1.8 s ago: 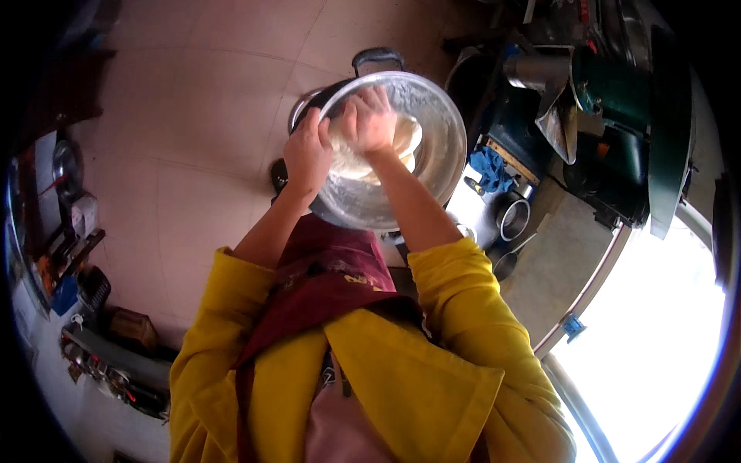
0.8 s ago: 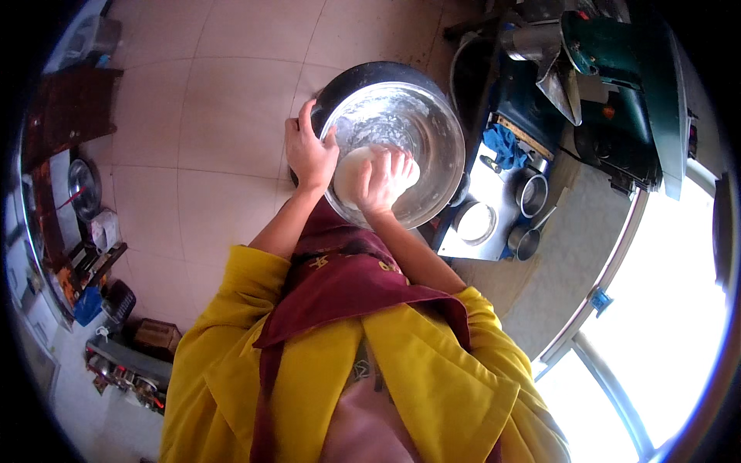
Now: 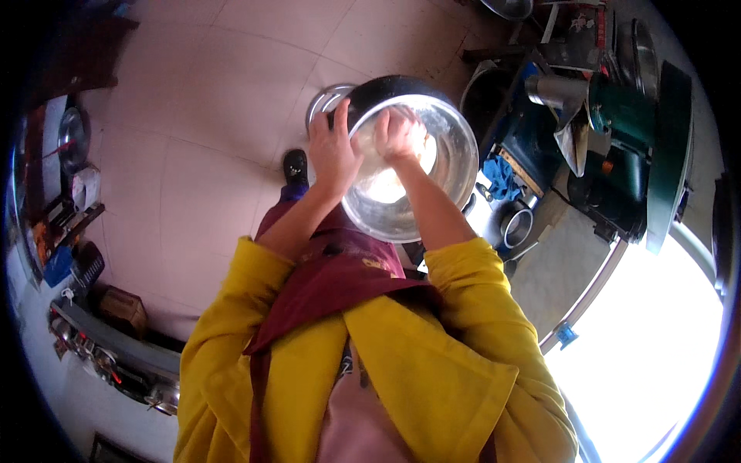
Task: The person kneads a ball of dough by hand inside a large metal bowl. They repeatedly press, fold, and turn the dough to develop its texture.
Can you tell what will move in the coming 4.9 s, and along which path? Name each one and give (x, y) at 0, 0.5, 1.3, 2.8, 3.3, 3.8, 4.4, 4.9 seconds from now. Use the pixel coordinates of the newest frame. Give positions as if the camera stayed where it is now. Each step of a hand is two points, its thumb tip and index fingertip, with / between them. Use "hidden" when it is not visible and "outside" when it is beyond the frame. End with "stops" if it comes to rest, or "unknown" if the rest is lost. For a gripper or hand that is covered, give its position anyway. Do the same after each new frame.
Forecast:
white dough ball: (391, 160) (396, 197) (394, 157) (393, 154) (407, 185) (399, 160) (389, 166) (391, 199)
left hand: (352, 134)/(346, 99) (357, 133)/(346, 100) (354, 134)/(345, 99) (361, 124)/(354, 92) (357, 128)/(351, 96) (361, 126)/(352, 99) (352, 145)/(338, 123) (356, 137)/(351, 120)
right hand: (381, 114)/(383, 120) (386, 177)/(391, 169) (377, 115)/(379, 122) (367, 120)/(372, 121) (378, 195)/(379, 177) (368, 147)/(369, 141) (416, 115)/(415, 124) (399, 177)/(400, 164)

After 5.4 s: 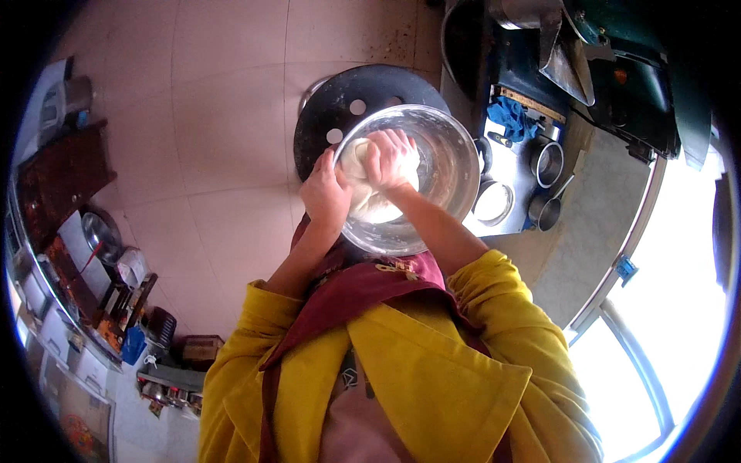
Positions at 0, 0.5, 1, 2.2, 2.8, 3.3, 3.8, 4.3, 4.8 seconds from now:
white dough ball: (377, 177) (380, 165) (394, 210) (399, 185) (385, 154) (383, 146) (401, 181) (388, 149) (387, 150)
large metal bowl: (405, 179) (406, 170) (402, 166) (400, 148) (402, 153) (401, 144) (401, 148) (404, 148) (403, 141)
left hand: (338, 165)/(332, 149) (340, 153)/(328, 131) (333, 155)/(322, 140) (330, 137)/(316, 126) (332, 151)/(321, 141) (327, 137)/(312, 126) (327, 145)/(316, 136) (334, 150)/(323, 140) (331, 131)/(318, 121)
right hand: (366, 148)/(370, 144) (360, 120)/(366, 125) (363, 202)/(372, 185) (353, 174)/(373, 151) (362, 140)/(357, 132) (348, 110)/(353, 110) (366, 193)/(369, 174) (353, 139)/(352, 132) (340, 136)/(352, 126)

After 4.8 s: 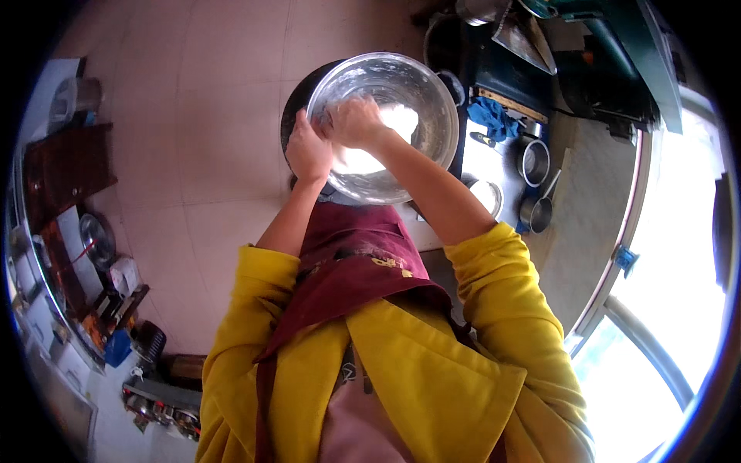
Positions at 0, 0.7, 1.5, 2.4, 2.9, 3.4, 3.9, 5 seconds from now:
white dough ball: (368, 139) (382, 150) (365, 128) (352, 171) (351, 142) (351, 139) (362, 176) (370, 157)
large metal bowl: (382, 128) (385, 133) (382, 127) (377, 144) (376, 145) (376, 136) (381, 141) (378, 131)
left hand: (315, 120)/(304, 112) (316, 131)/(308, 123) (316, 136)/(304, 131) (315, 159)/(300, 145) (318, 165)/(306, 146) (326, 151)/(302, 135) (318, 158)/(303, 140) (314, 151)/(298, 133)
right hand: (323, 125)/(336, 119) (351, 157)/(348, 144) (347, 65)/(336, 78) (339, 154)/(343, 139) (347, 103)/(344, 104) (342, 92)/(351, 100) (358, 161)/(361, 145) (345, 127)/(359, 123)

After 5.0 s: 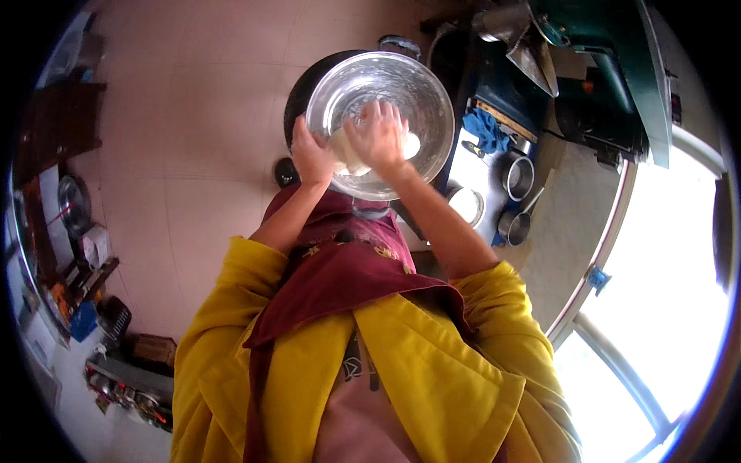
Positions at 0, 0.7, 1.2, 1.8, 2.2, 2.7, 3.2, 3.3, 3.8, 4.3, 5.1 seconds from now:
white dough ball: (370, 148) (362, 129) (360, 125) (369, 153) (366, 135) (363, 123) (368, 145) (367, 143) (367, 134) (346, 132) (383, 171)
large metal bowl: (380, 125) (379, 135) (384, 123) (369, 124) (369, 124) (369, 124) (369, 124) (369, 124) (369, 124) (353, 129) (365, 140)
left hand: (315, 135)/(302, 114) (314, 147)/(306, 132) (322, 118)/(301, 97) (365, 130)/(362, 133) (354, 98)/(353, 109) (354, 73)/(349, 89) (362, 128)/(360, 127) (361, 129)/(360, 126) (354, 95)/(350, 102) (390, 102)/(378, 85) (377, 146)/(364, 144)
right hand: (352, 115)/(365, 114) (353, 104)/(347, 105) (342, 85)/(349, 87) (372, 136)/(372, 135) (372, 106)/(372, 110) (368, 81)/(370, 90) (372, 131)/(375, 128) (369, 130)/(371, 128) (367, 93)/(367, 104) (382, 116)/(377, 121) (382, 148)/(378, 140)

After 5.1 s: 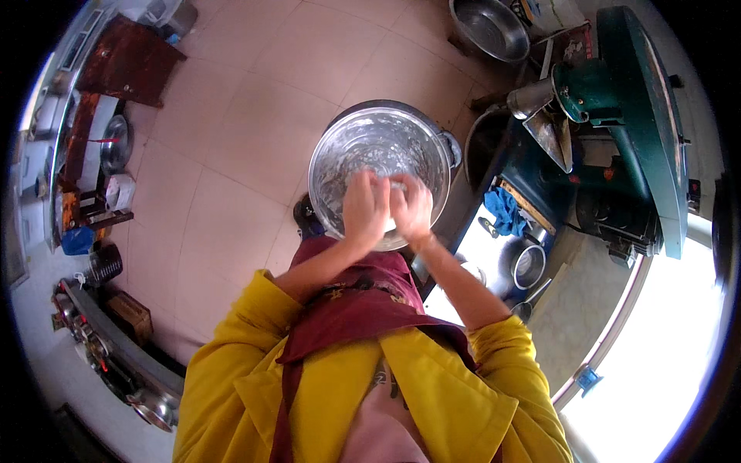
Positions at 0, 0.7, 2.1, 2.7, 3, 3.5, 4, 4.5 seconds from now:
white dough ball: (388, 208) (382, 188) (373, 200) (371, 183) (380, 169) (379, 202) (377, 196) (381, 180)
left hand: (387, 181)/(377, 179) (387, 151)/(386, 155) (374, 179)/(376, 174) (405, 149)/(393, 153) (395, 144)/(385, 134) (363, 159)/(369, 177) (391, 179)/(388, 173) (400, 142)/(395, 144)
right hand: (392, 186)/(392, 180) (387, 158)/(392, 156) (384, 178)/(386, 179) (410, 158)/(404, 164) (416, 168)/(410, 175) (387, 169)/(385, 173) (387, 182)/(391, 178) (395, 149)/(399, 151)

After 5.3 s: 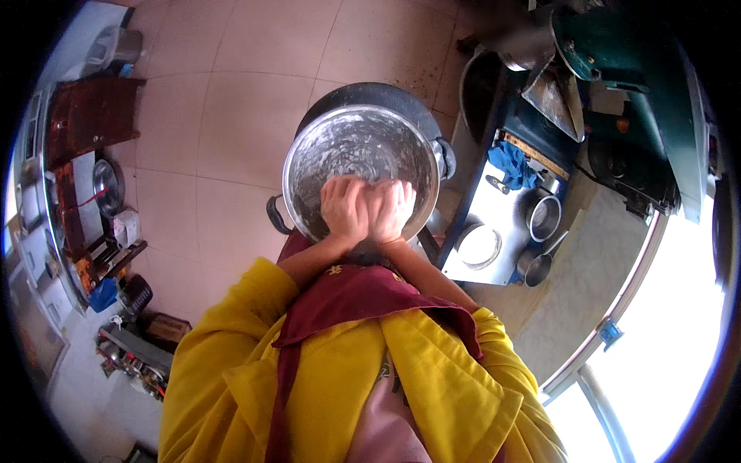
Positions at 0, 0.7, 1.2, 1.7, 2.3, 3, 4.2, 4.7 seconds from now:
white dough ball: (367, 208) (365, 180) (363, 214) (360, 191) (361, 176) (365, 193) (360, 169) (358, 211)
left hand: (367, 191)/(363, 184) (369, 133)/(364, 132) (364, 189)/(358, 188) (363, 158)/(365, 152) (393, 132)/(396, 126) (326, 154)/(339, 166) (361, 106)/(357, 113) (354, 187)/(353, 179)
right hand: (372, 190)/(378, 186) (381, 128)/(382, 134) (369, 191)/(378, 188) (374, 157)/(378, 158) (394, 131)/(393, 144) (357, 155)/(360, 149) (369, 111)/(371, 120) (359, 191)/(360, 183)

